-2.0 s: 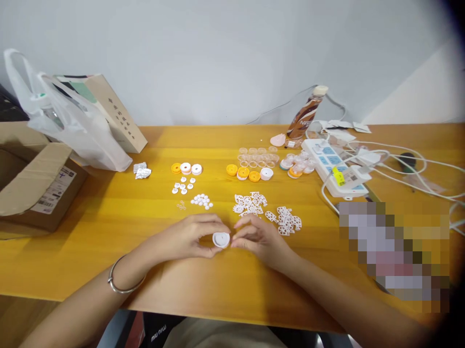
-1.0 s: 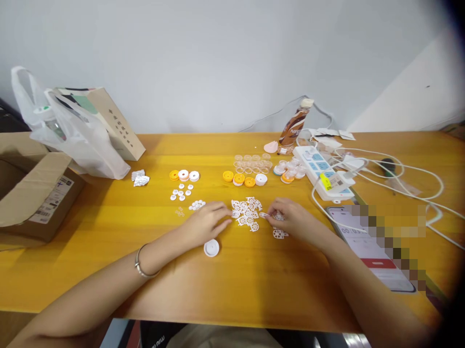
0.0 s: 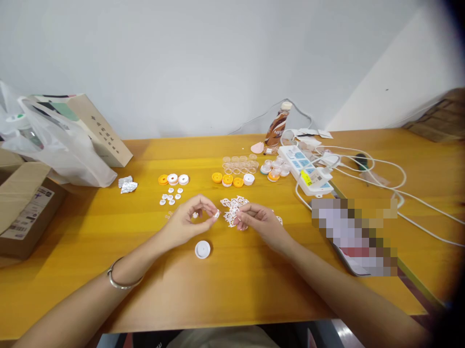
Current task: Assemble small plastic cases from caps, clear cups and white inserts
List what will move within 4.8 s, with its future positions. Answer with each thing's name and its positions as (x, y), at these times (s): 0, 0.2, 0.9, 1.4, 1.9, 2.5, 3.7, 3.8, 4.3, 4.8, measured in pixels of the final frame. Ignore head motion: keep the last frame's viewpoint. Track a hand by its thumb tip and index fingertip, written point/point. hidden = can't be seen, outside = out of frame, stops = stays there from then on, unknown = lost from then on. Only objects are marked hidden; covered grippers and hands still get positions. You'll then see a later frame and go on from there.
white perforated insert: (237, 218) (226, 219) (225, 228) (224, 230) (224, 232) (223, 228) (243, 202) stops
white perforated insert: (217, 215) (214, 220) (221, 227) (221, 229) (222, 230) (220, 228) (242, 200) stops
white perforated insert: hidden hidden hidden hidden hidden hidden (229, 204) (230, 203) (225, 207) (219, 200)
left hand: (214, 219)/(215, 211) (213, 226)/(217, 212) (221, 231)/(227, 223) (221, 231)/(228, 226) (224, 233)/(226, 226) (218, 231)/(222, 227) (228, 202)/(229, 201) (229, 203)/(229, 203) (225, 209)/(228, 202) (220, 201)/(224, 195)
right hand: (237, 214)/(237, 217) (232, 220)/(230, 225) (230, 227)/(228, 232) (228, 230)/(227, 236) (226, 232)/(227, 239) (228, 234)/(225, 233) (247, 206)/(249, 200) (247, 207)/(248, 200) (247, 207)/(248, 202) (245, 209)/(246, 204)

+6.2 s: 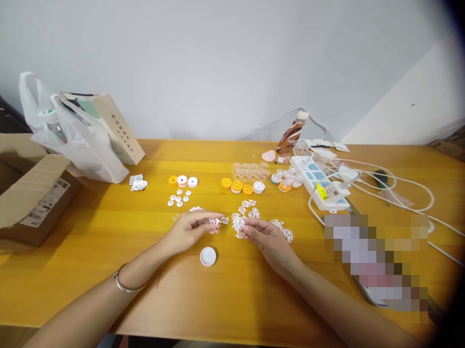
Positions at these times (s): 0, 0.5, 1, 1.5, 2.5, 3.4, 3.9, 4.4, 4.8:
white cap with orange base: (209, 256) (209, 256) (209, 256) (209, 256) (209, 256) (210, 259) (219, 255) (229, 251) (232, 251)
white perforated insert: (238, 224) (234, 230) (232, 237) (232, 237) (222, 226) (209, 255) (218, 250) (226, 248) (228, 248)
white perforated insert: (237, 222) (233, 228) (230, 236) (230, 236) (220, 225) (208, 255) (217, 249) (225, 247) (227, 247)
white perforated insert: (215, 223) (224, 235) (227, 236) (228, 236) (219, 224) (207, 254) (216, 249) (223, 247) (226, 247)
left hand: (215, 225)/(222, 216) (223, 241)/(228, 230) (228, 241)/(236, 232) (230, 241)/(235, 235) (222, 230)/(225, 225) (210, 260)/(208, 263) (219, 258)/(219, 254) (232, 168)/(239, 157) (233, 166)/(232, 161)
right hand: (245, 228)/(244, 223) (240, 234)/(238, 229) (236, 240)/(234, 236) (235, 237)/(234, 235) (231, 237)/(230, 231) (213, 267)/(212, 250) (214, 265)/(218, 253) (227, 267)/(222, 244) (231, 268)/(225, 244)

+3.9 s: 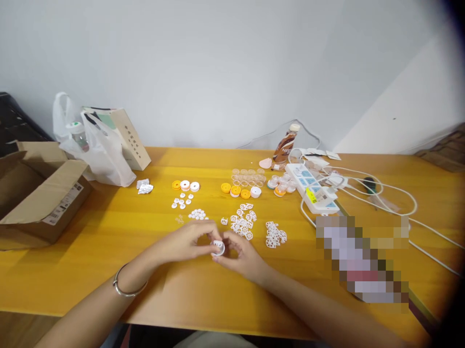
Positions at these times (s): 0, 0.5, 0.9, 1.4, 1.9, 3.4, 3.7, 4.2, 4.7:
white cap with orange base: (219, 248) (228, 244) (231, 243) (242, 226) (244, 226) (242, 232) (240, 232) (241, 232) (238, 230)
white perforated insert: (218, 245) (225, 242) (227, 243) (239, 225) hidden hidden hidden hidden hidden
white perforated insert: (217, 244) (224, 242) (226, 242) (239, 224) hidden hidden hidden hidden hidden
white perforated insert: (217, 244) (222, 242) (225, 242) (237, 224) hidden hidden hidden hidden hidden
clear plastic cup: hidden (237, 171) (231, 169) (233, 206) (238, 217) (236, 222) (237, 226) stops
left hand: (219, 250)/(219, 248) (231, 172)/(238, 162) (232, 171)/(231, 166) (236, 215)/(238, 207) (244, 226)/(247, 218) (245, 228)/(231, 226) (238, 226)/(247, 224) (236, 226)/(244, 225) (233, 227)/(252, 227)
right hand: (215, 258)/(218, 248) (226, 259)/(222, 240) (229, 260)/(224, 240) (238, 236)/(232, 223) (239, 236)/(233, 226) (236, 240)/(232, 229) (239, 240)/(235, 240) (238, 239)/(234, 238) (238, 235)/(238, 239)

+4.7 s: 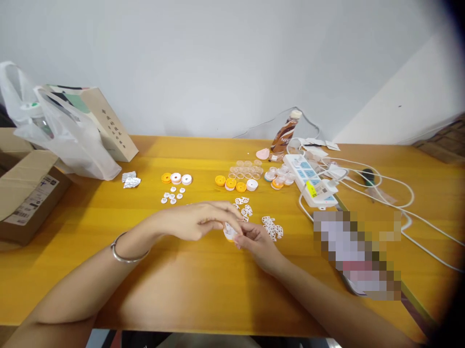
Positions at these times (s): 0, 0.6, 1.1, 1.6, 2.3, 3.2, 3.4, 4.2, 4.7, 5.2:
white cap with orange base: (231, 233) (234, 231) (231, 234) (234, 238) (242, 233) (248, 220) (250, 223) (251, 224) (239, 197) (232, 195)
clear plastic cup: (229, 228) (230, 218) (228, 226) (233, 228) (240, 221) (245, 212) (246, 214) (248, 214) (233, 187) (226, 186)
left hand: (226, 229)/(247, 229) (231, 220)/(233, 210) (230, 228)/(235, 226) (239, 226)/(236, 224) (238, 238)/(241, 227) (251, 227)/(249, 224) (254, 231)/(253, 226) (254, 230)/(255, 224) (243, 206)/(245, 202) (235, 204)/(238, 201)
right hand: (232, 236)/(231, 240) (231, 236)/(227, 234) (230, 237)/(227, 236) (234, 242)/(232, 244) (252, 229)/(238, 237) (254, 223)/(242, 216) (260, 219)/(244, 221) (258, 212)/(245, 220) (247, 204)/(244, 194) (246, 191)/(227, 190)

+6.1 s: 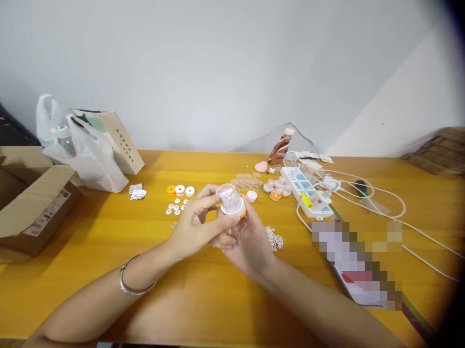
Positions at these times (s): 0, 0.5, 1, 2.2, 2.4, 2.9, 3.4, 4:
white cap with orange base: (233, 208) (227, 204) (275, 206) (286, 199) stops
clear plastic cup: (229, 197) (227, 200) (275, 204) (286, 195) stops
small white disc: (169, 212) (169, 212) (169, 212) (169, 212) (169, 212) (168, 211) (201, 244) (202, 246)
left hand: (235, 215)/(237, 214) (228, 212)/(233, 196) (215, 249)/(225, 229) (215, 299)/(231, 271) (211, 277)/(226, 263) (165, 209)/(164, 206) (202, 241)/(200, 243) (169, 193)/(167, 185)
right hand: (240, 192)/(231, 214) (238, 197)/(230, 195) (272, 204)/(273, 201) (281, 215)/(286, 206) (285, 227)/(287, 218) (288, 247)/(288, 238) (280, 250)/(276, 239) (202, 281)/(193, 285)

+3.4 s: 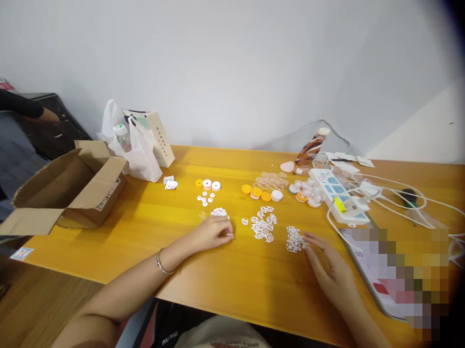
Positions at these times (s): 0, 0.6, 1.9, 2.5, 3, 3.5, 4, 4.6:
orange cap: (199, 183) (199, 182) (232, 235) (231, 234) (231, 234) hidden hidden (234, 234)
left hand: (231, 232)/(229, 234) (200, 186)/(197, 179) (233, 247)/(235, 228) (201, 210)/(203, 211) (204, 207)/(205, 211) (237, 235)/(237, 237) (234, 240)/(239, 237) (231, 235)/(232, 234)
right hand: (307, 250)/(303, 240) (233, 266)/(225, 268) (252, 238)/(261, 249) (252, 237)/(262, 249) (251, 236)/(259, 248) (239, 240)/(239, 240) (239, 237)/(240, 240) (237, 243)/(237, 232)

